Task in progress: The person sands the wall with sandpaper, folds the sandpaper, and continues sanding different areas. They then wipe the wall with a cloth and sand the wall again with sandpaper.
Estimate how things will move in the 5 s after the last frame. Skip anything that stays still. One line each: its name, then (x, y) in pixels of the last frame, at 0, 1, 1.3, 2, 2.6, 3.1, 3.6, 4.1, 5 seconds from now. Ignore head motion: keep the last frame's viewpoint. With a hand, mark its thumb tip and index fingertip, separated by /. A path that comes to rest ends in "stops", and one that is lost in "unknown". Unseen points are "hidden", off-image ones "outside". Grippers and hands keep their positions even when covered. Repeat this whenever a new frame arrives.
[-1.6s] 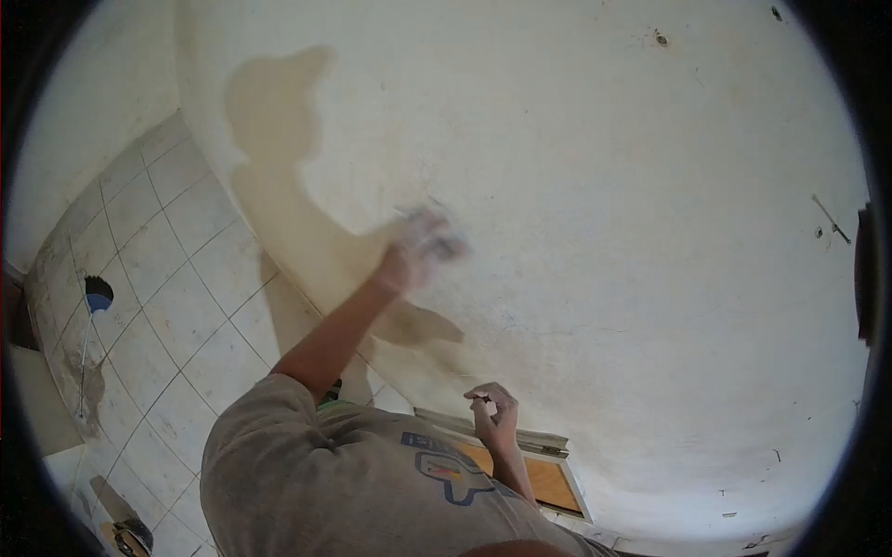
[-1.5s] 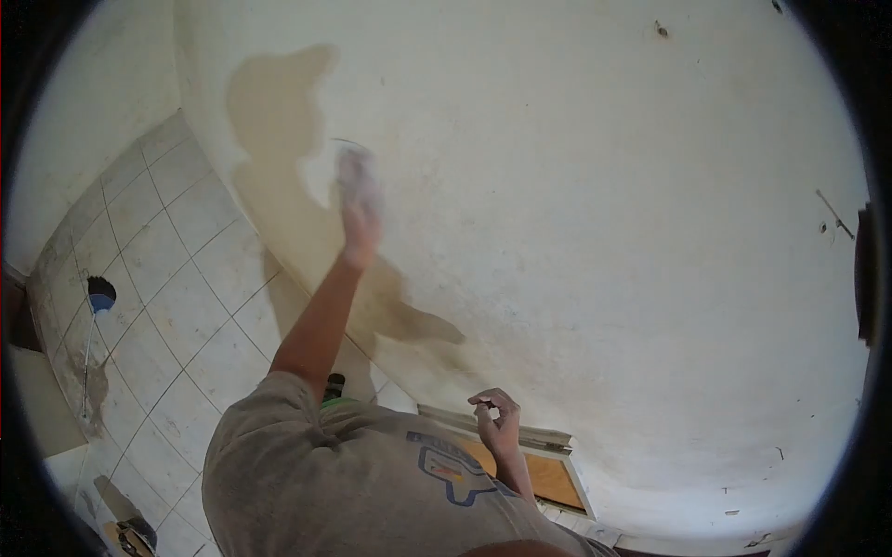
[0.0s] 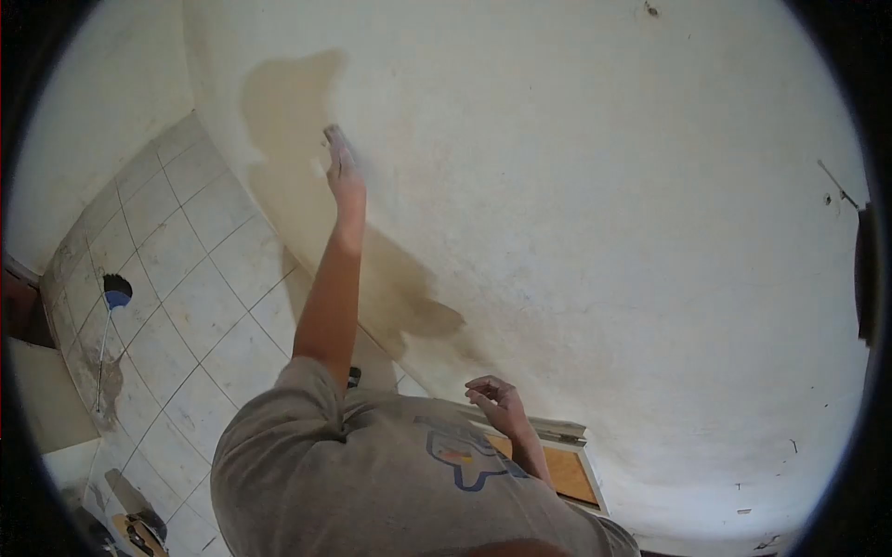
reddish-brown sandpaper sheet: (339, 146) (524, 192) (513, 303) (540, 320) (517, 297) (530, 306) (503, 240) (422, 170) (610, 303)
left hand: (350, 150)/(340, 128) (540, 232)/(544, 190) (513, 328)/(528, 307) (526, 337)/(543, 320) (514, 308)/(524, 280) (518, 327)/(542, 313) (505, 268)/(502, 232) (437, 186)/(425, 153) (604, 329)/(612, 299)
right hand: (471, 394)/(469, 387) (502, 414)/(498, 408) (516, 414)/(513, 407) (530, 418)/(528, 410) (495, 400)/(489, 394) (489, 398)/(485, 395) (513, 404)/(510, 400) (512, 410)/(505, 405) (539, 440)/(536, 431)

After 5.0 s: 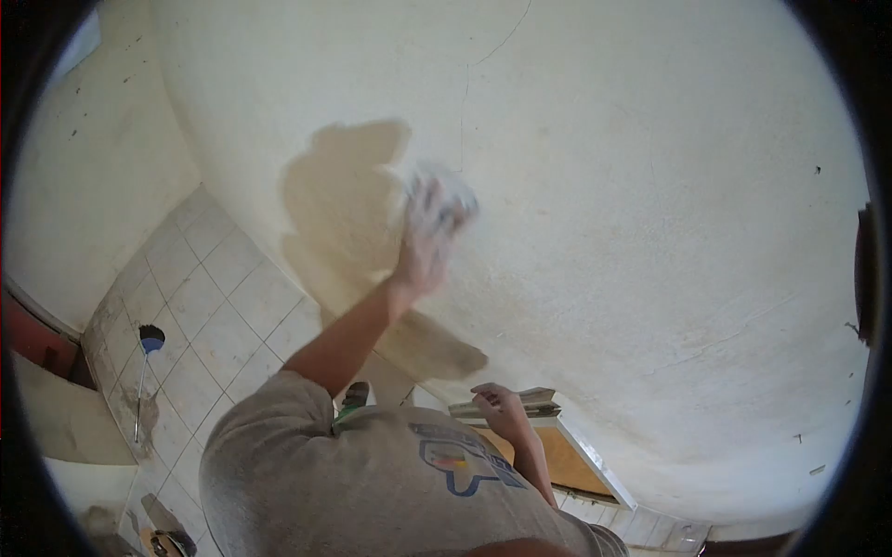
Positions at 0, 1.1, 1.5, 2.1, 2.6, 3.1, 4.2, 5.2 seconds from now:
reddish-brown sandpaper sheet: (443, 198) (286, 350) (237, 358) (206, 345) (216, 358) (232, 365) (222, 356) (217, 344)
left hand: (445, 225)/(452, 196) (269, 354)/(283, 353) (231, 358)/(242, 357) (201, 356)/(210, 355) (212, 375)/(231, 370) (229, 381)/(234, 376) (214, 368)/(214, 361) (206, 356)/(205, 355)
right hand: (477, 399)/(476, 390) (297, 366)/(300, 355) (236, 375)/(240, 361) (204, 357)/(215, 360) (209, 374)/(234, 366) (213, 390)/(244, 362) (230, 348)/(232, 344) (206, 352)/(210, 344)

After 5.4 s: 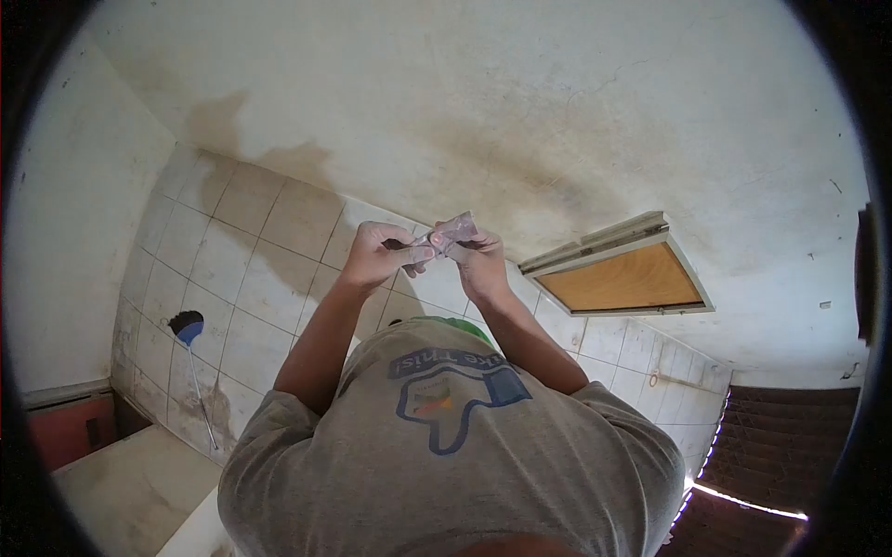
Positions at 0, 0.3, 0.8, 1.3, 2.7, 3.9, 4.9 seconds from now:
reddish-brown sandpaper sheet: (449, 234) (443, 242) (436, 227) (454, 208) (541, 130) (584, 141) (526, 144)
left hand: (430, 253)/(424, 252) (435, 258)/(428, 255) (438, 247)/(445, 230) (442, 208)/(468, 205) (514, 134)/(518, 140) (454, 86)/(451, 87) (515, 155)/(525, 144)
right hand: (436, 243)/(438, 235) (460, 230)/(461, 221) (443, 248)/(457, 199) (455, 264)/(468, 190) (530, 144)/(569, 127) (583, 140)/(605, 148) (530, 151)/(531, 161)

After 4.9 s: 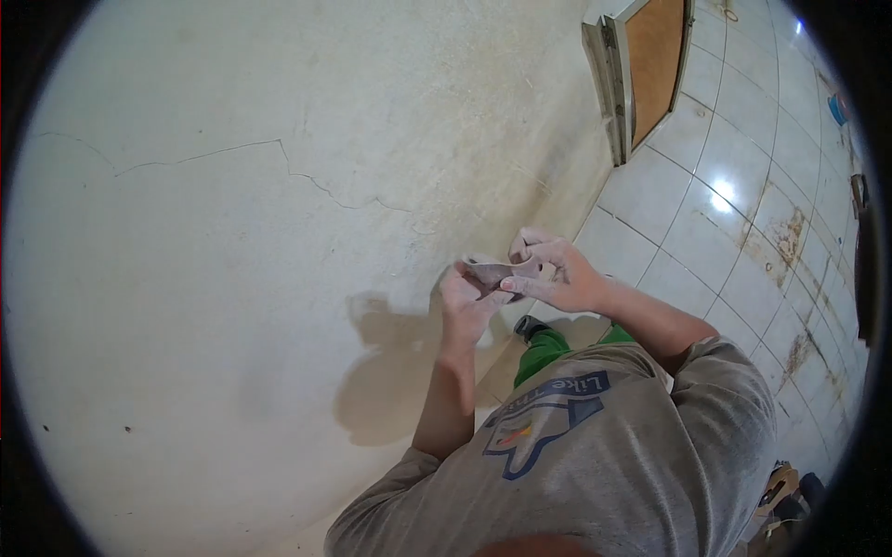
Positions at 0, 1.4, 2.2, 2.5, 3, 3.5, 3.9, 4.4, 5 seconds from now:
reddish-brown sandpaper sheet: (499, 276) (462, 169) (492, 133) (494, 155) (470, 212) (462, 171) (519, 109) (512, 120) (528, 117)
left hand: (512, 286)/(497, 264) (454, 353)/(414, 318) (373, 316)/(416, 270) (425, 298)/(426, 288) (435, 303)/(434, 286) (438, 301)/(437, 284) (446, 304)/(445, 285) stops
right hand: (510, 288)/(523, 280) (472, 194)/(454, 157) (479, 172)/(471, 126) (476, 179)/(478, 137) (472, 230)/(456, 196) (465, 193)/(446, 159) (502, 125)/(508, 86) (499, 136)/(505, 95) (504, 145)/(510, 112)

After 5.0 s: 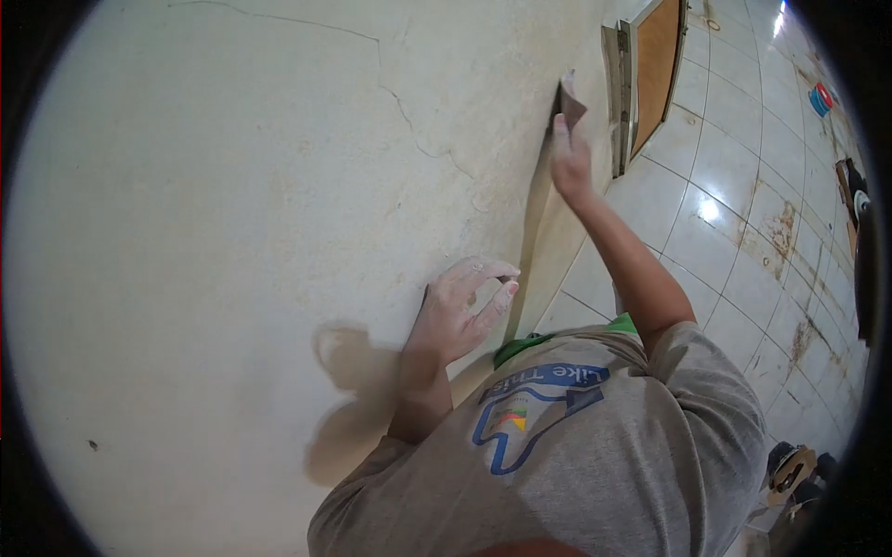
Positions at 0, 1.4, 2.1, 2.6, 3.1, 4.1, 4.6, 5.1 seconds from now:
reddish-brown sandpaper sheet: (571, 106) (539, 100) (484, 192) (485, 218) (505, 169) (520, 136) (501, 196) (559, 70)
left hand: (510, 286)/(512, 271) (490, 299)/(462, 319) (484, 294)/(457, 314) (495, 293)/(469, 314) (495, 293)/(460, 315) (488, 283)/(467, 306) (499, 278)/(479, 301) (501, 278)/(480, 302)
right hand: (548, 133)/(553, 100) (529, 135)/(527, 92) (500, 212)/(473, 176) (502, 239)/(473, 210) (499, 200)/(488, 167) (507, 164)/(511, 123) (497, 228)/(486, 192) (550, 83)/(553, 53)

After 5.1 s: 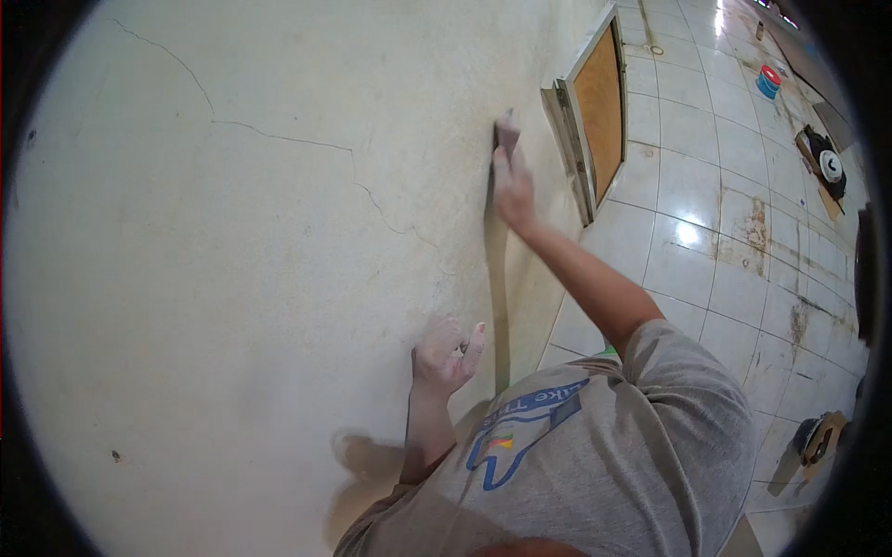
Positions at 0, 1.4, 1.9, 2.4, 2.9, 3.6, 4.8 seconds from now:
reddish-brown sandpaper sheet: (506, 138) (520, 117) (479, 188) (521, 141) (483, 206) (744, 241) outside
left hand: (478, 326)/(462, 349) (471, 328)/(456, 355) (473, 329)/(459, 353) (478, 331)/(464, 352) (477, 329)/(461, 353) (709, 217)/(707, 203) outside
right hand: (499, 151)/(499, 123) (514, 134)/(518, 106) (480, 213)/(464, 179) (515, 154)/(514, 139) (479, 227)/(475, 189) (753, 244)/(743, 230) outside

